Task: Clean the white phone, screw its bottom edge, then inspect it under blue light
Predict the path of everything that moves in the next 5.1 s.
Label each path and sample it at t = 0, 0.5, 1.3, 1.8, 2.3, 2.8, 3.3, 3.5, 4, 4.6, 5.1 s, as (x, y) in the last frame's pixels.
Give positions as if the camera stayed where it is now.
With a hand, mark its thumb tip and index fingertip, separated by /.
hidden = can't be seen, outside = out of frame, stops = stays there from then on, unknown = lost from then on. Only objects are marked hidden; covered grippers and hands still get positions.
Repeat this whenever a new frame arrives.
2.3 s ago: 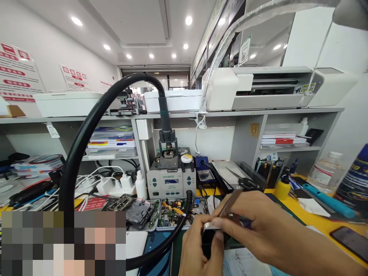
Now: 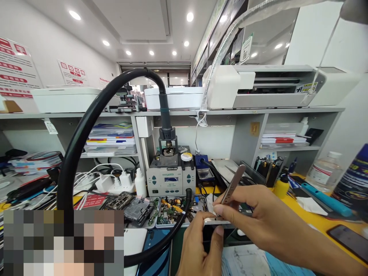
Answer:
metal tweezers: (230, 190) (222, 200) (223, 198) (229, 196) (225, 196) (225, 191) (225, 190) (224, 191) (227, 190) (238, 179) (238, 181)
left hand: (218, 224)/(214, 216) (217, 224)/(213, 215) (220, 223)/(216, 216) (219, 223)/(217, 218) (220, 223)/(216, 215) (220, 223)/(216, 214) (219, 222)/(217, 215) (219, 222)/(216, 213) (220, 222)/(217, 215) (221, 222)/(219, 220) (222, 223)/(221, 222)
right hand: (217, 204)/(223, 220) (212, 212)/(218, 228) (214, 211)/(220, 228) (215, 208)/(221, 224) (214, 209)/(226, 226) (213, 205)/(225, 224) (213, 206)/(228, 225) (212, 205)/(230, 225) (212, 203)/(227, 223) (222, 190)/(226, 209) (220, 185)/(228, 207)

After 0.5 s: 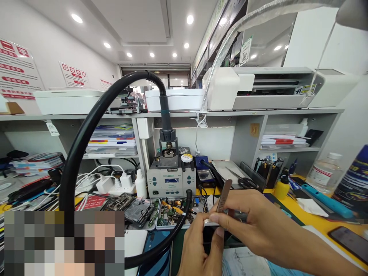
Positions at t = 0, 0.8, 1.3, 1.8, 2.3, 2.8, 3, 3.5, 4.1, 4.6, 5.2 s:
white smartphone: (213, 234) (213, 232) (214, 231) (213, 231) (214, 231) (214, 230) (214, 230) (215, 230) (220, 230) stops
metal tweezers: (222, 202) (223, 199) (229, 198) (225, 197) (225, 192) (225, 191) (224, 193) (227, 191) (238, 180) (238, 182) (241, 189)
left hand: (217, 225)/(213, 216) (220, 224)/(217, 218) (219, 224)/(217, 220) (220, 224)/(217, 216) (220, 224)/(216, 215) (219, 223)/(217, 216) (219, 224)/(216, 215) (220, 223)/(217, 216) (221, 224)/(219, 221) (222, 224)/(221, 223) (218, 218)/(215, 215)
right hand: (212, 213)/(219, 229) (214, 212)/(220, 229) (215, 209)/(221, 225) (214, 210)/(226, 227) (213, 206)/(225, 225) (213, 207)/(228, 226) (212, 206)/(230, 226) (212, 204)/(228, 224) (222, 191)/(226, 210) (221, 186)/(228, 208) (223, 189)/(222, 208)

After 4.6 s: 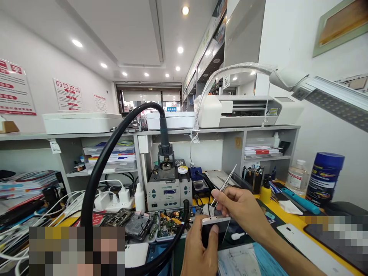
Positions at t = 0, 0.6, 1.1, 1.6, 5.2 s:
left hand: (215, 222)/(215, 224) (212, 218)/(209, 216) (207, 209)/(207, 207) (196, 202)/(198, 208) (5, 218)/(17, 246)

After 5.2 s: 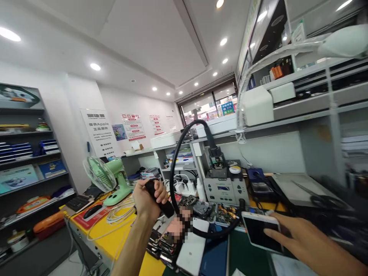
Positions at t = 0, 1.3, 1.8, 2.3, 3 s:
black flashlight: (159, 198) (243, 191) (241, 190) (239, 188) (246, 206)
left hand: (151, 180)/(154, 189) (245, 176)/(249, 193) unknown

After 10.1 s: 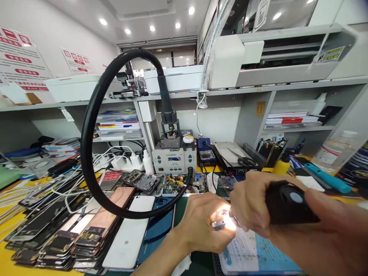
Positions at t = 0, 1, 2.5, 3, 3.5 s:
white smartphone: (220, 221) (219, 222) (232, 223) (234, 222) (226, 219)
black flashlight: (276, 204) (249, 201) hidden hidden (316, 233)
left hand: (228, 225)/(225, 225) (230, 228)/(227, 221) (237, 233)/(239, 220) (239, 233)/(241, 221) (234, 228)/(238, 219)
right hand: (305, 195)/(278, 229) (242, 196)/(227, 193) unknown

